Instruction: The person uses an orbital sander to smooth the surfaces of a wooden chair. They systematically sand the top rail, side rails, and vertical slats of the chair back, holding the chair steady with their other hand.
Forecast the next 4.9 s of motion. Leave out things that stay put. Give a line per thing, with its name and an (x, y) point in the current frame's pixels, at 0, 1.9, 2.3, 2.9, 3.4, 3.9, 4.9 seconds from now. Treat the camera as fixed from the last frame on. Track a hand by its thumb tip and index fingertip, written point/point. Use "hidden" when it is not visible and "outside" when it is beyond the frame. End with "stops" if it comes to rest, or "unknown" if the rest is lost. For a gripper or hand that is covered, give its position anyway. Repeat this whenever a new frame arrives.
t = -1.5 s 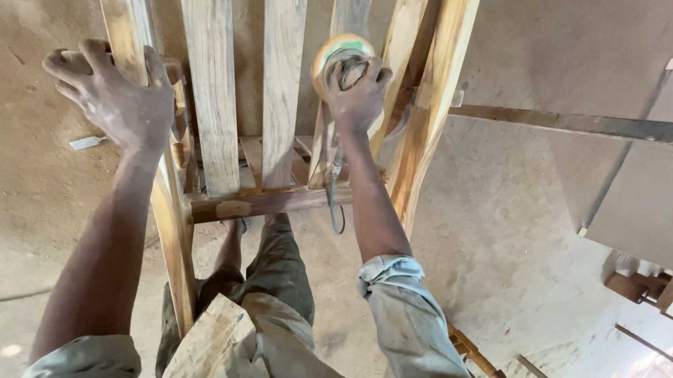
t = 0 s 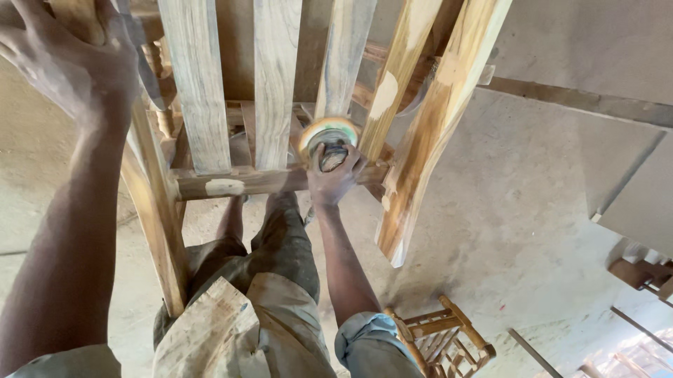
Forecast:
orbital sander with round pad: (330, 147) (337, 147) (325, 147) (374, 11) outside outside (381, 147)
right hand: (319, 146)/(345, 144) (326, 147)/(351, 142) (315, 149)/(341, 143) (362, 12)/(406, 7) outside outside (374, 143)/(402, 141)

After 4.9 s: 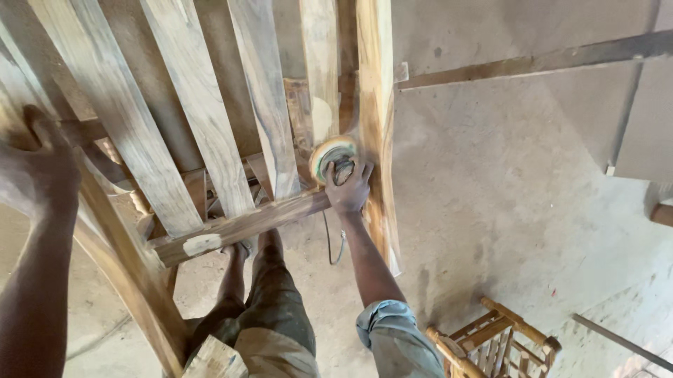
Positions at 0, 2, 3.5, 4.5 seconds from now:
orbital sander with round pad: (338, 164) (335, 143) (329, 138) (330, 87)
right hand: (330, 162)/(355, 153) (328, 141)/(352, 134) (322, 139)/(347, 130) (324, 84)/(354, 75)

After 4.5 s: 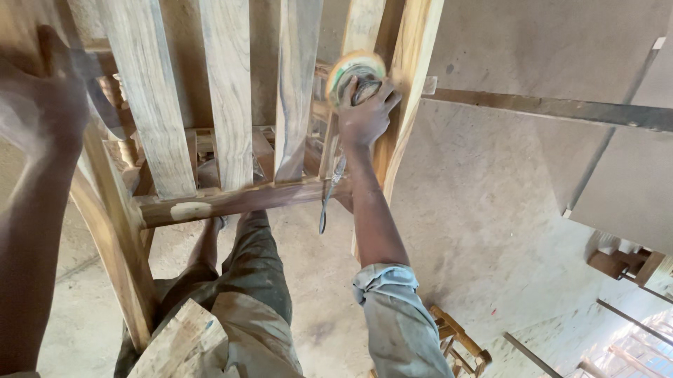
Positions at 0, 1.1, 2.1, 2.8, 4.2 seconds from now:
orbital sander with round pad: (357, 83) (367, 45) outside (351, 116) outside
left hand: (47, 43)/(33, 55) (56, 60)/(6, 46) (36, 62)/outside (42, 53)/outside (58, 62)/(22, 58)
right hand: (353, 78)/(384, 78) (362, 42)/(398, 42) outside (341, 113)/(370, 106) outside

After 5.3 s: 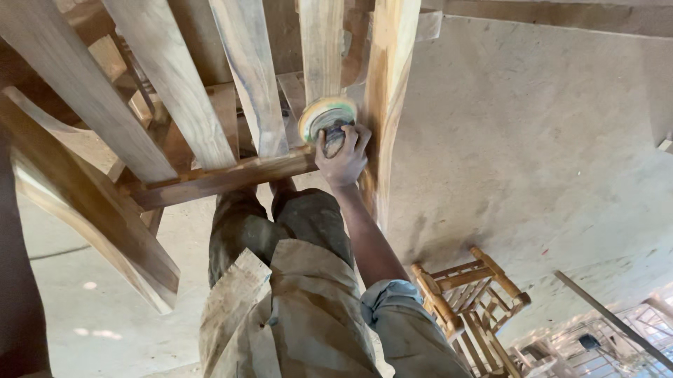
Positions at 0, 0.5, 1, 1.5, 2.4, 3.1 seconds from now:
orbital sander with round pad: (329, 126) (323, 129) (286, 110) outside outside outside
right hand: (321, 132)/(343, 126) (313, 135)/(335, 127) (272, 117)/(299, 104) outside outside outside

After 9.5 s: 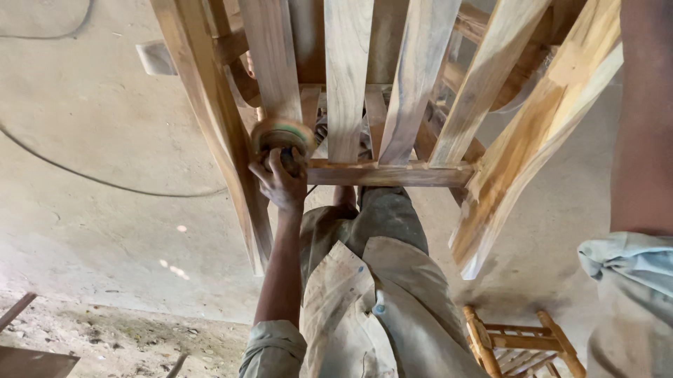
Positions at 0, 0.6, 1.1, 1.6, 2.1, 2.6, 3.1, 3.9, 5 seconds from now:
orbital sander with round pad: (284, 147) (198, 199) (238, 217) (273, 137) (286, 113) outside outside outside outside
left hand: (294, 148)/(277, 147) (220, 182)/(238, 141) (247, 196)/(265, 162) (282, 138)/(244, 138) (291, 100)/(256, 102) outside outside outside outside

